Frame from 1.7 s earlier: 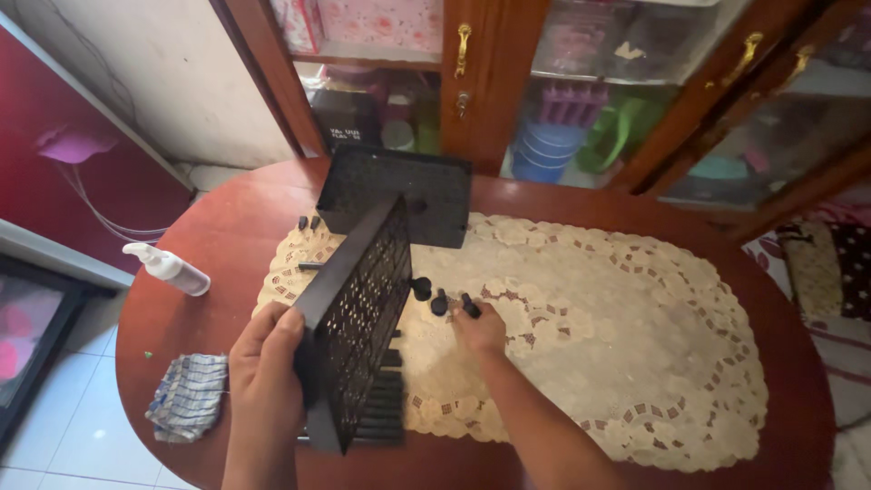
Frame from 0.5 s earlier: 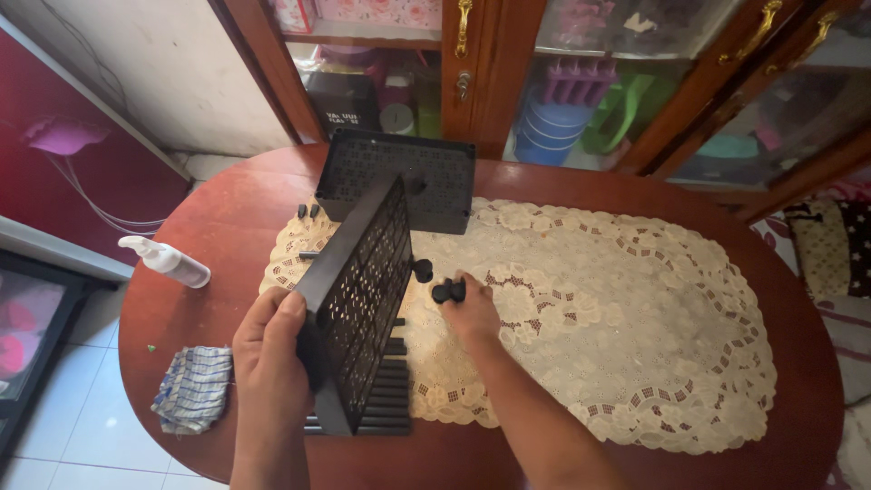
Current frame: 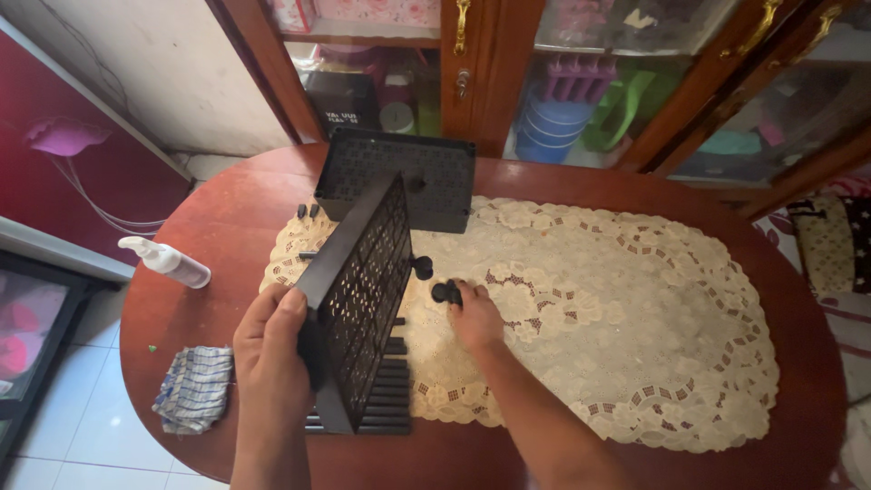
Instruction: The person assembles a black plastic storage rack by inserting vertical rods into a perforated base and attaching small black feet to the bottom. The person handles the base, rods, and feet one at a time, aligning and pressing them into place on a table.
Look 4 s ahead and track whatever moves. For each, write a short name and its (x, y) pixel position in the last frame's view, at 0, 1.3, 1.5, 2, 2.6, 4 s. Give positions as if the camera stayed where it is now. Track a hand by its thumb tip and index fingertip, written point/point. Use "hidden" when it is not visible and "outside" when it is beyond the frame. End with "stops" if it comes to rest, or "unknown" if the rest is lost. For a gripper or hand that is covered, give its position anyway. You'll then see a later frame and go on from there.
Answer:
black perforated plastic tray: (358, 299) (561, 276) (606, 272) (676, 307) (680, 295) (662, 328)
black caster wheel: (453, 293) hidden hidden hidden (529, 349) (529, 349)
black caster wheel: (423, 267) (642, 262) (732, 284) (795, 278) (712, 279) (729, 301)
black caster wheel: (415, 182) (701, 156) (720, 165) (811, 206) (788, 233) (770, 237)
left hand: (294, 294)/(316, 295) (495, 296)/(483, 322) (573, 321)/(572, 333) (650, 329)/(625, 344) (750, 233)/(716, 244) (702, 235)/(669, 247)
right hand: (453, 306)/(457, 281) (647, 202)/(626, 203) (752, 170)/(699, 178) (834, 203)/(803, 203) (734, 259)/(727, 252) (706, 307)/(741, 278)

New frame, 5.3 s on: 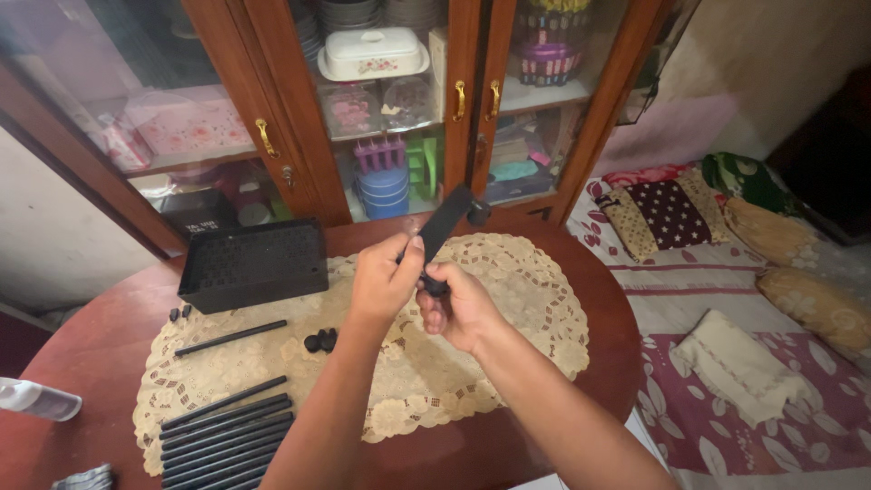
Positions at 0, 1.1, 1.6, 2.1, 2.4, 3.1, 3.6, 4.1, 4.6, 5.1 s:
black perforated plastic tray: (419, 259) (423, 258) (421, 262) (422, 262) (411, 274) (410, 260) (390, 266) (297, 292) (251, 308) (216, 317)
black caster wheel: (434, 284) (445, 279) (445, 290) (442, 298) (436, 306) (421, 296) (402, 287) (371, 308) (364, 344) (326, 328)
black caster wheel: (478, 212) (483, 220) (483, 222) (485, 230) (487, 242) (465, 225) (441, 216) (332, 206) (281, 224) (252, 233)
left hand: (419, 240)/(417, 260) (423, 246)/(418, 268) (425, 249)/(421, 269) (425, 250)/(423, 271) (427, 255)/(424, 276) (406, 242)/(398, 264) (377, 246)/(377, 269) (260, 253)/(264, 288) (197, 291)/(211, 322) (158, 318)/(179, 338)
right hand: (433, 266)/(428, 286) (432, 276)/(430, 288) (429, 290)/(439, 286) (442, 273)/(426, 299) (437, 283)/(427, 303) (421, 301)/(436, 299) (422, 290)/(414, 284) (401, 323)/(386, 305) (369, 370)/(370, 352) (341, 354)/(354, 342)

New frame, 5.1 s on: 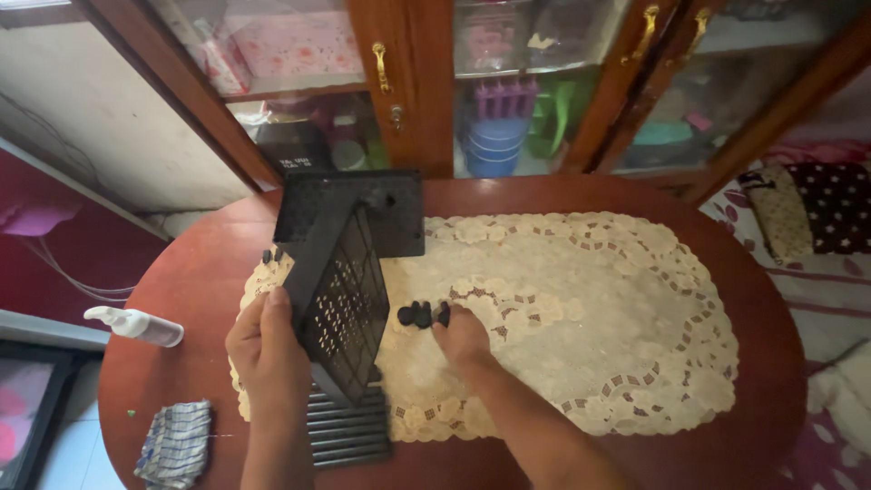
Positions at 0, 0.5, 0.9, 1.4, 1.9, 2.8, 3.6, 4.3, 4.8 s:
black perforated plastic tray: (336, 299) (339, 293) (350, 287) (424, 274) (555, 264) (622, 291) (677, 261) (674, 267) (672, 271)
black caster wheel: (382, 199) (380, 198) (395, 193) (485, 190) (645, 201) (728, 230) (691, 258) (719, 260) (718, 276)
left hand: (275, 294)/(297, 320) (279, 285)/(293, 321) (294, 280)/(311, 307) (376, 267)/(372, 311) (523, 268)/(502, 305) (696, 227)/(679, 245) (707, 231)/(662, 250) (705, 239)/(652, 259) (693, 244)/(650, 264)
right hand: (436, 326)/(450, 313) (430, 324)/(450, 305) (435, 332)/(461, 311) (519, 255)/(515, 259) (634, 202)/(627, 179) (700, 235)/(720, 209) (702, 230)/(666, 262) (694, 252)/(685, 259) (682, 274)/(703, 260)

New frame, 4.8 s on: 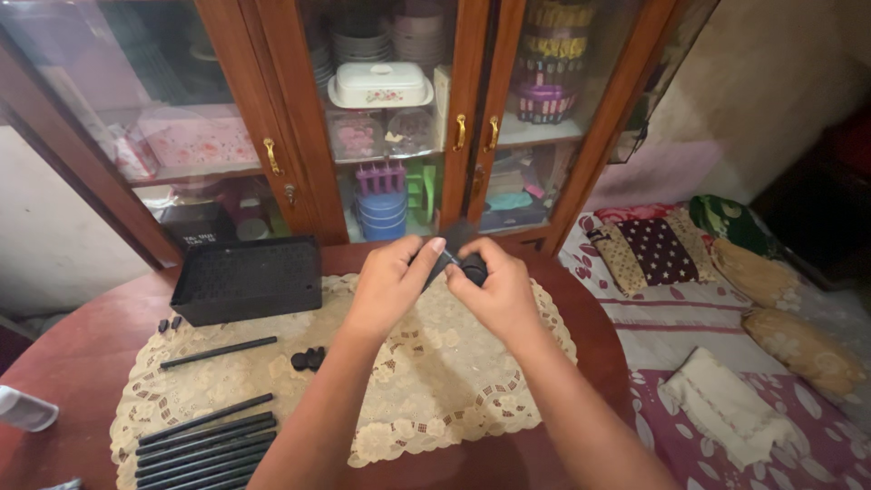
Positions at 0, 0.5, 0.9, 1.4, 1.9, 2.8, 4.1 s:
black perforated plastic tray: (434, 265) (432, 263) (433, 267) (430, 269) (415, 278) (285, 281) (215, 314)
black caster wheel: (471, 269) (469, 277) (473, 268) (461, 276) (453, 283) (389, 316) (353, 370)
left hand: (437, 244)/(425, 265) (440, 243)/(423, 264) (440, 242)/(423, 265) (434, 240)/(418, 264) (421, 247)/(409, 266) (223, 262)/(235, 295) (119, 328)/(156, 340)
right hand: (450, 270)/(462, 260) (464, 251)/(456, 261) (452, 262)/(461, 254) (446, 273)/(465, 249) (433, 290)/(448, 257) (376, 331)/(399, 307) (345, 381)/(361, 361)

